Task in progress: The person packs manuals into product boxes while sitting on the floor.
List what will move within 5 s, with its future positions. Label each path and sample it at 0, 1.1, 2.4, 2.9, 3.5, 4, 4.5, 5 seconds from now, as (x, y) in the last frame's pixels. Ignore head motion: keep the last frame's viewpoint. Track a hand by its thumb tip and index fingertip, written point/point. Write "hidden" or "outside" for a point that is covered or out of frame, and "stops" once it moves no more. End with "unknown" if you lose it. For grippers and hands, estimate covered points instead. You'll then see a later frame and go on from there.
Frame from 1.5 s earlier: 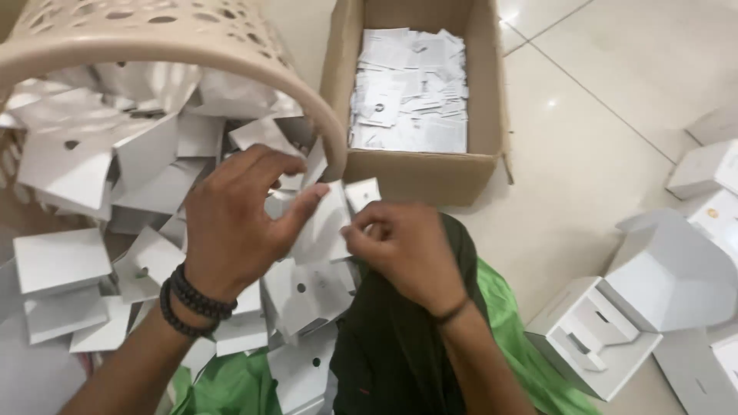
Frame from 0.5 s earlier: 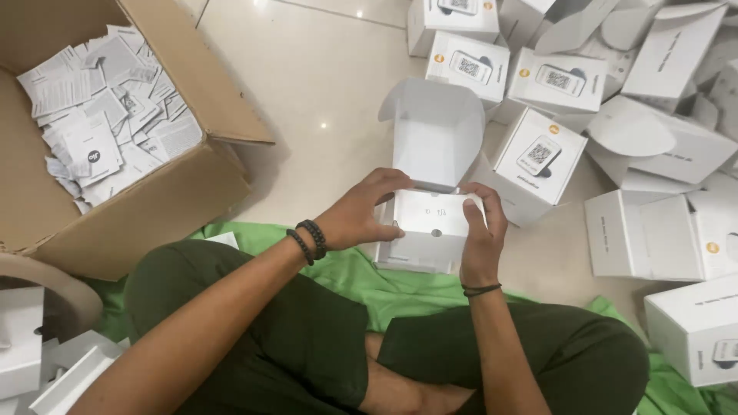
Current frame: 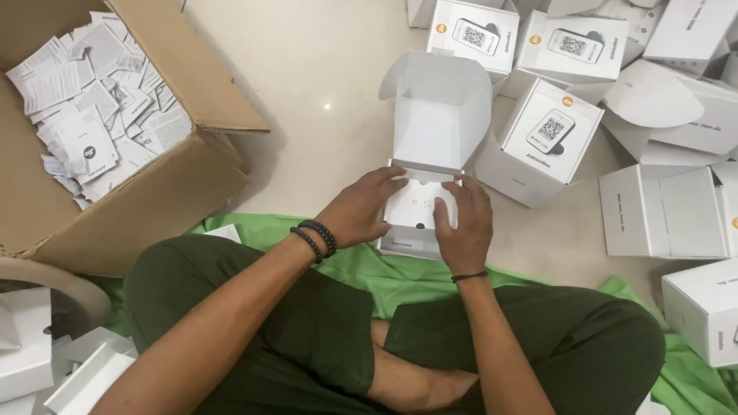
white product box: (422, 213) (429, 188) (435, 190) (451, 178) (429, 181) (433, 163) outside hidden
white cardboard insert with round hole: (419, 210) (428, 186) hidden hidden hidden hidden hidden hidden
left hand: (384, 226)/(403, 180) (379, 90)/(392, 100) (406, 193)/(398, 178) (411, 158)/(401, 162) (413, 194)/(390, 148) (404, 187)/(398, 163) (359, 139)/(349, 116) (384, 139)/(380, 121)
right hand: (439, 202)/(447, 186) (535, 104)/(487, 108) (461, 192)/(478, 167) (526, 179)/(505, 151) (461, 187)/(473, 165) (445, 191)/(476, 183) (307, 137)/(298, 94) (385, 177)/(384, 163)

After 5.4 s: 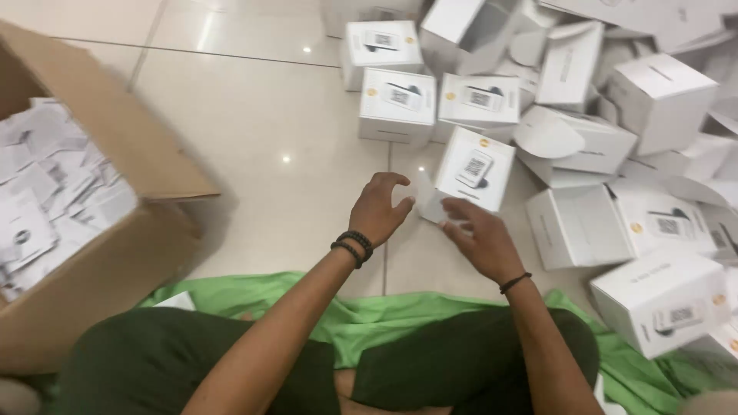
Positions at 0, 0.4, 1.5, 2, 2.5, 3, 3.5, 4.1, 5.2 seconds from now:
white product box: (469, 176) (474, 189) (408, 235) (382, 246) stops
white Jio paper manuals: (16, 231) (16, 231) (16, 231) (16, 231) (16, 231) (35, 215) (47, 206) (55, 154) (85, 158)
left hand: (411, 199)/(405, 183) (445, 213)/(432, 183) (392, 204)/(373, 147) (349, 222)/(357, 212) (318, 195)/(313, 157) (70, 190)/(67, 181) (77, 226)/(79, 223) (58, 195)/(46, 191) (53, 188)/(54, 168)
right hand: (445, 222)/(447, 201) (488, 211)/(508, 193) (526, 205)/(514, 171) (406, 238)/(406, 204) (387, 219)/(392, 193) (106, 205)/(89, 200) (111, 198)/(111, 192) (103, 159)/(103, 153) (114, 165)/(109, 155)

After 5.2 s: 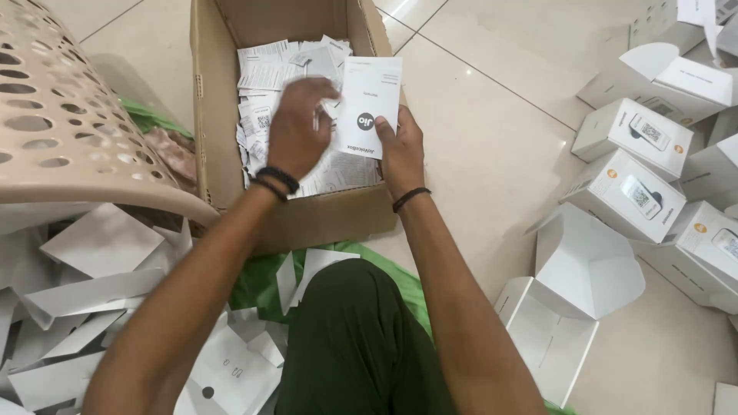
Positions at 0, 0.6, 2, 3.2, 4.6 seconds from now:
white product box: (551, 325) (551, 325) (560, 320) (567, 339) (573, 327)
white Jio paper manuals: (370, 106) (366, 111) (547, 303) (579, 357) (566, 349)
left hand: (323, 116)/(335, 100) (270, 134)/(268, 138) (541, 295)/(516, 295) (529, 342)/(521, 339) outside
right hand: (377, 119)/(374, 107) (377, 118)/(375, 110) (532, 329)/(549, 323) (606, 378)/(626, 358) outside

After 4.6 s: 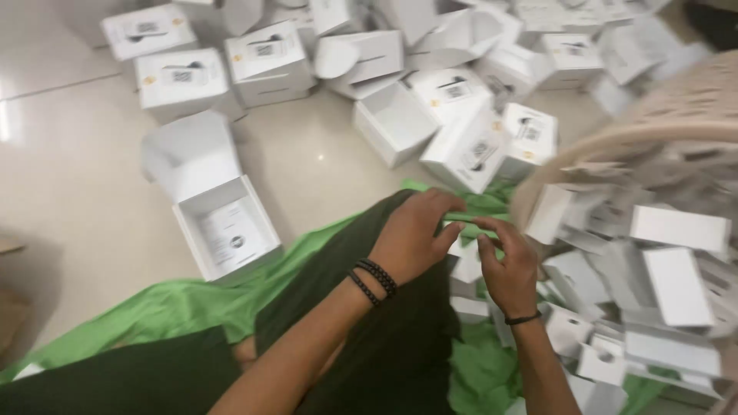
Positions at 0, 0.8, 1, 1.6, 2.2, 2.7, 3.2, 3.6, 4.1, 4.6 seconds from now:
white slotted cardboard insert: (467, 261) (484, 231) (461, 210) (240, 190) (214, 236) (190, 273) stops
white cardboard insert with round hole: hidden hidden hidden hidden hidden outside outside outside (186, 247) (210, 224)
left hand: (460, 227)/(460, 207) (473, 226)/(456, 207) (458, 218)/(427, 185) (215, 197)/(193, 168) (180, 223)/(185, 211) outside outside outside (175, 241)/(143, 201) (199, 243)/(170, 197)
right hand: (479, 236)/(476, 217) (495, 247)/(509, 230) (475, 222)/(484, 208) (259, 223)/(266, 208) (238, 291)/(231, 276) outside outside outside (212, 205)/(206, 194) (229, 199)/(226, 184)

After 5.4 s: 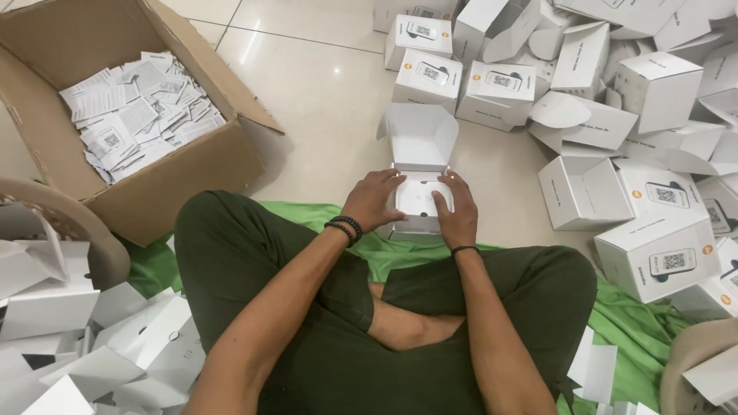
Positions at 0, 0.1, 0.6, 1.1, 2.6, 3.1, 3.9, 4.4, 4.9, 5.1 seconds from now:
white product box: (419, 198) (419, 198) (403, 201) (397, 199) (402, 205) stops
white cardboard insert with round hole: (420, 201) (417, 202) (405, 203) (401, 201) (399, 192) (412, 182) (405, 156) (404, 159) (403, 167) (412, 195)
left hand: (404, 221)/(402, 176) (402, 222)/(399, 179) (380, 220)/(382, 182) (397, 223)/(393, 192) (375, 206)/(379, 166) (398, 192)/(384, 139) (387, 165)/(369, 133) (390, 169)/(371, 134) (387, 176)/(369, 142) (400, 194)/(384, 157)
right hand: (435, 193)/(441, 179) (431, 197)/(439, 180) (414, 231)/(434, 177) (419, 228)/(429, 184) (422, 207)/(423, 192) (444, 192)/(447, 180) (403, 231)/(397, 217) (397, 209)/(395, 203) (452, 196)/(449, 196) (451, 189)/(450, 177)

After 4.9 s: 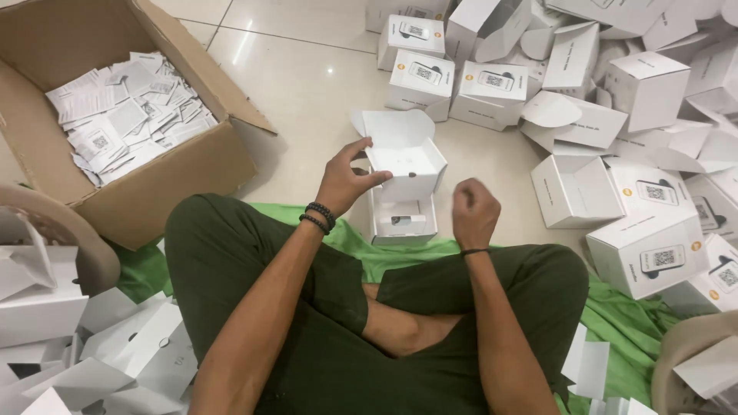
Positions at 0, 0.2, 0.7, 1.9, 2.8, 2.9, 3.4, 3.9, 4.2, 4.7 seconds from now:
white cardboard insert with round hole: (406, 166) (414, 193) (413, 198) (416, 202) (412, 204) (411, 204) (406, 192) (408, 192) (406, 191) (397, 197)
left hand: (389, 175)/(371, 140) (402, 193)/(386, 155) (394, 219)/(388, 173) (434, 209)/(431, 183) (422, 225)/(423, 180) (418, 226)/(425, 181) (411, 223)/(423, 212) (398, 195)/(409, 179) (402, 193)/(407, 186) (382, 155)/(367, 137)
right hand: (454, 194)/(452, 194) (454, 187)/(452, 176) (439, 206)/(445, 187) (432, 228)/(442, 200) (433, 225)/(437, 209) (433, 224)/(438, 207) (434, 222)/(437, 209) (430, 225)/(436, 215) (428, 228)/(437, 216) (436, 178)/(442, 168)

